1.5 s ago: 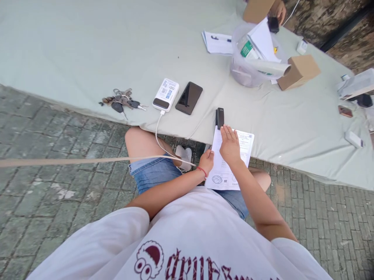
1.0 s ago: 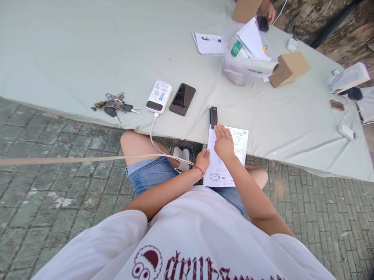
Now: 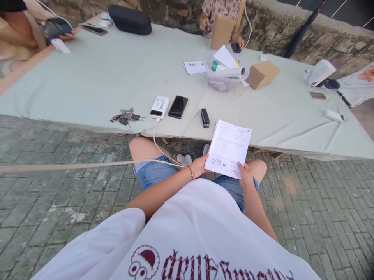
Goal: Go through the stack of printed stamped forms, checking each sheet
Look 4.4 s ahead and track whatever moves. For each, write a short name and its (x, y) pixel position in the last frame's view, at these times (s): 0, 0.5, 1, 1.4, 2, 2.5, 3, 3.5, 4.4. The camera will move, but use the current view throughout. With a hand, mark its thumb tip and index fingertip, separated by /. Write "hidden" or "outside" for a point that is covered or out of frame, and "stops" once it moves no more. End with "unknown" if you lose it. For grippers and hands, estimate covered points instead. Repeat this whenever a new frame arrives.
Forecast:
left hand: (211, 153)/(215, 158) (213, 162)/(210, 157) (210, 156)/(212, 156) (212, 158)/(211, 156) (210, 157)/(210, 155) (209, 155)/(211, 154) (211, 160)/(213, 157) (215, 161)/(213, 157) (212, 158)/(213, 156)
right hand: (237, 162)/(237, 160) (236, 170)/(236, 165) (239, 168)/(238, 164) (235, 168)/(235, 165) (237, 167)/(238, 164) stops

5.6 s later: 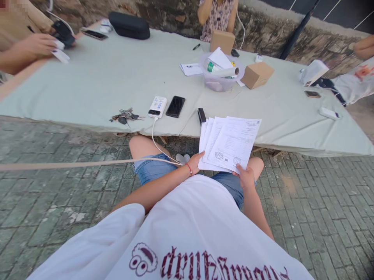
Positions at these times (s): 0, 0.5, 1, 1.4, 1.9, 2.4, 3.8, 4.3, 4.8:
stack of printed stamped forms: (230, 145) (233, 144) (225, 145) (220, 146) (220, 148) (241, 125) (217, 146) stops
left hand: (207, 153)/(209, 153) (207, 154)/(207, 153) (207, 152)/(209, 153) (208, 155)/(208, 154) (213, 161)/(211, 156) (227, 130)/(224, 124) (211, 149)/(212, 150) (200, 138)/(202, 138) (199, 139)/(200, 140)
right hand: (236, 163)/(237, 160) (250, 163)/(250, 161) (240, 162)/(238, 160) (239, 158)/(241, 156) (227, 154)/(226, 151) (246, 138)/(249, 131) (233, 141)/(230, 146) (237, 143)/(234, 150) (235, 146)/(233, 152)

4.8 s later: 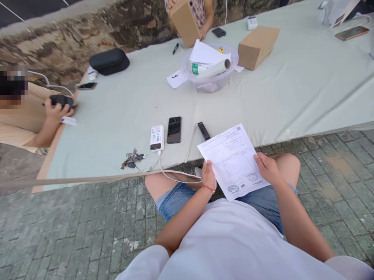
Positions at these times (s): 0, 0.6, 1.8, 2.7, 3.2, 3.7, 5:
stack of printed stamped forms: (233, 162) (231, 163) (231, 164) (230, 164) (232, 165) (236, 167) (246, 156)
left hand: (210, 159)/(212, 157) (210, 157)/(210, 158) (217, 163)/(217, 164) (214, 163)/(217, 167) (216, 162)/(216, 167) (219, 165)/(223, 168) (223, 171)/(229, 171)
right hand: (254, 156)/(255, 162) (245, 151)/(243, 155) (221, 147)/(210, 135) (213, 144)/(207, 138) (212, 144)/(208, 139) (259, 145)/(258, 142) (261, 164)/(262, 160)

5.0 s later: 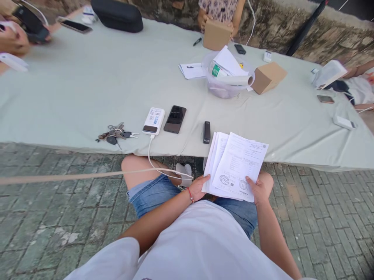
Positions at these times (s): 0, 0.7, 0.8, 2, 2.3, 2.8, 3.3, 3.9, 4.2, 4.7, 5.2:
stack of printed stamped forms: (235, 166) (241, 165) (236, 164) (237, 163) (234, 163) (233, 163) (232, 164) (235, 163) (232, 164) (227, 163) (228, 167)
left hand: (212, 175)/(215, 175) (212, 175)/(214, 174) (212, 175)/(214, 173) (212, 173)/(216, 173) (211, 173)/(216, 173) (213, 176)/(214, 172) (216, 177)/(217, 174) (213, 175)/(214, 172) (213, 177)/(214, 173) (215, 177)/(215, 173) (219, 181)/(218, 178)
right hand: (246, 176)/(246, 173) (254, 175)/(255, 172) (250, 176)/(251, 171) (250, 179)/(249, 174) (248, 179)/(246, 174) (247, 178)/(245, 174) (246, 179)/(245, 175) (250, 178)/(248, 175) (252, 177)/(250, 177) (246, 177)/(246, 177) (237, 177)/(234, 174)

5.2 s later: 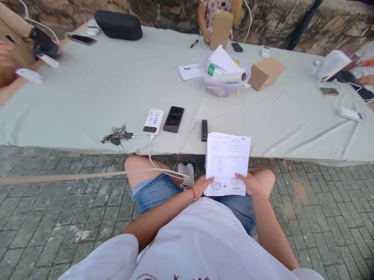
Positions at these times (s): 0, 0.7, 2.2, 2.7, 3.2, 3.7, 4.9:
stack of printed stamped forms: (227, 164) (242, 164) (222, 119) (226, 130) (222, 158) (220, 163) (216, 148)
black stapler: (205, 130) (205, 123) hidden hidden (204, 112) stops
left hand: (217, 178)/(217, 175) (209, 131)/(204, 130) (210, 129)/(209, 117) (210, 131)/(212, 133) (209, 152)/(215, 156) (207, 155)/(211, 160) (200, 148)/(199, 152)
right hand: (236, 174)/(234, 171) (248, 176)/(248, 171) (226, 132)/(226, 126) (231, 140)/(230, 133) (240, 156)/(234, 159) (236, 159)/(233, 162) (230, 142)/(228, 144)

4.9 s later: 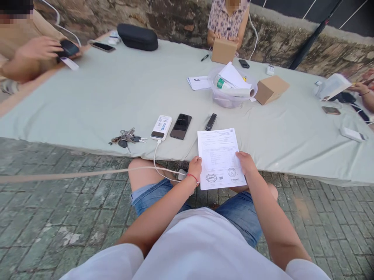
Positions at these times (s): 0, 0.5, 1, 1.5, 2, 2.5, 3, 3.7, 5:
stack of printed stamped forms: (220, 158) (222, 154) (218, 153) (217, 153) (218, 155) (218, 159) (214, 168) (212, 165) (229, 163)
right hand: (235, 152)/(232, 154) (235, 152)/(234, 154) (237, 136)/(234, 132) (218, 134)/(211, 124) (217, 136)/(211, 127) (222, 132)/(218, 126) (242, 182)/(238, 183) (225, 176)/(223, 173) (248, 178)/(246, 175)

